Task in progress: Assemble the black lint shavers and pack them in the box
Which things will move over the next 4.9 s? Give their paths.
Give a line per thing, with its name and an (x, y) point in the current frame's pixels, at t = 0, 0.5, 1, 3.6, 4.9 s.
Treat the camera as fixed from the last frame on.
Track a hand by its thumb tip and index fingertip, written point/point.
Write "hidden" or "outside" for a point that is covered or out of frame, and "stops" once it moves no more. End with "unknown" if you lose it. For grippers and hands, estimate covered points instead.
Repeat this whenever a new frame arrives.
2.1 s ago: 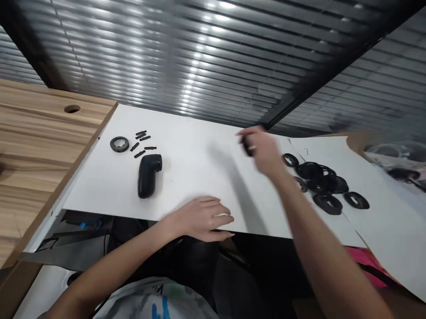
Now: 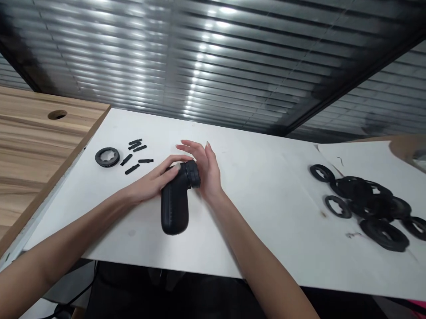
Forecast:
black lint shaver: (176, 195) (179, 195) (177, 196) (177, 199) (170, 164)
black plastic ring cap: (194, 174) (203, 178) (206, 181) (196, 191) (189, 155)
left hand: (182, 160)/(191, 160) (173, 154)/(189, 163) unknown
right hand: (206, 139)/(182, 144) (193, 158)/(181, 146) (196, 160)/(182, 153) (194, 174)/(175, 180) (185, 159)/(183, 157)

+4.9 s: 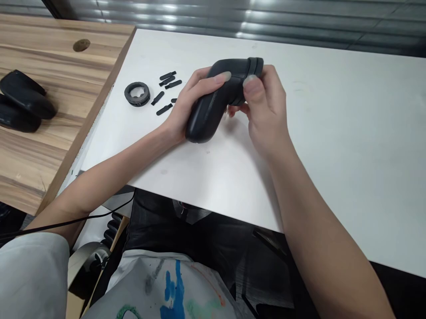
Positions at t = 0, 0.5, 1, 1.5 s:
black plastic ring cap: (255, 73) (249, 71) (244, 79) (247, 78)
right hand: (250, 74)/(238, 85) (238, 89)/(248, 56) (231, 93)/(240, 64) (232, 91)/(241, 65)

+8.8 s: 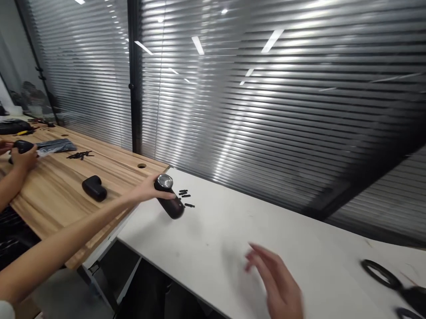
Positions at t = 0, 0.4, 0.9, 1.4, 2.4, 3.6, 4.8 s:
black lint shaver with white label: (169, 197) (214, 210) (229, 227) (232, 234) (226, 218) (202, 192) (204, 195)
translucent dark lint container: (175, 206) (223, 215) (238, 224) (244, 229) (259, 232) (232, 206) (236, 206)
left hand: (174, 195)/(169, 181) (218, 207)/(210, 200) (231, 243)/(228, 216) (229, 248)/(233, 221) (227, 222)/(223, 221) (200, 188)/(200, 191) (201, 187)/(199, 192)
right hand: (247, 240)/(240, 235) (226, 200)/(215, 206) (254, 203)/(239, 212) (256, 208)/(246, 217) (285, 216)/(274, 228) (234, 210)/(241, 204) (235, 212)/(239, 201)

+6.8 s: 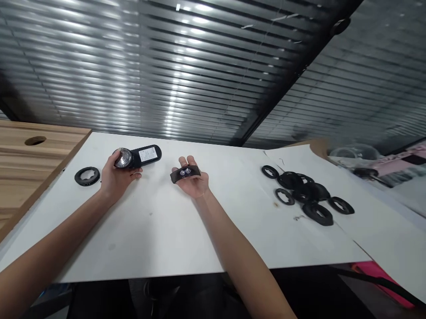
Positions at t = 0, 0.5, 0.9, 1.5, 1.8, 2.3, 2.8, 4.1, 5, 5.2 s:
black lint shaver with white label: (138, 158) (142, 159) (154, 159) stops
translucent dark lint container: (185, 173) (178, 163) (179, 162) (154, 176) (183, 172) (215, 190) (226, 184) (168, 168) (165, 186) (167, 177)
left hand: (123, 148)/(129, 156) (147, 164)/(139, 154) (151, 167)/(145, 154) (150, 168)/(168, 173) (154, 167)/(170, 176) (154, 168)/(171, 177) (156, 170)/(172, 178) (168, 186)/(167, 165) (149, 173)/(163, 174) (163, 187)/(168, 169)
right hand: (185, 177)/(191, 168) (182, 170)/(188, 160) (183, 166)/(184, 155) (152, 176)/(154, 172) (182, 165)/(184, 168) (215, 187)/(218, 185) (225, 179)/(228, 181) (170, 158)/(166, 162) (155, 191)/(155, 182) (160, 182)/(158, 173)

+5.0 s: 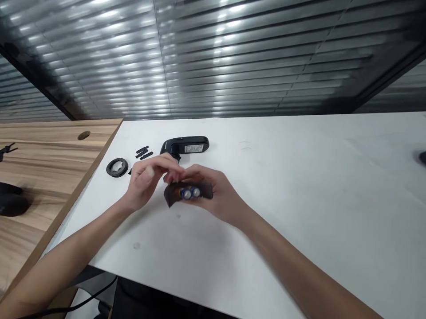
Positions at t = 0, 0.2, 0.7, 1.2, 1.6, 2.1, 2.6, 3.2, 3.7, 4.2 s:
black lint shaver with white label: (184, 146) (184, 146) (184, 146) (184, 146) (184, 146) (184, 146) (187, 154) (191, 166) (190, 171) (189, 173)
translucent dark lint container: (188, 191) (192, 179) (187, 191) (186, 190) (173, 170) (195, 171) (207, 154) (204, 168) (201, 173) (198, 176)
left hand: (159, 176)/(185, 174) (186, 192)/(192, 167) (183, 186)/(196, 181) (180, 184)/(194, 182) (178, 174)/(175, 167) (178, 169)/(170, 134) (179, 160)/(177, 146) (175, 156)/(173, 167) stops
right hand: (176, 195)/(176, 183) (183, 185)/(179, 171) (190, 185)/(179, 176) (188, 187)/(181, 181) (211, 157)/(179, 158) (195, 162)/(194, 170) (203, 155)/(213, 148) (193, 164)/(199, 160) (188, 169)/(193, 168) (187, 173)/(187, 171)

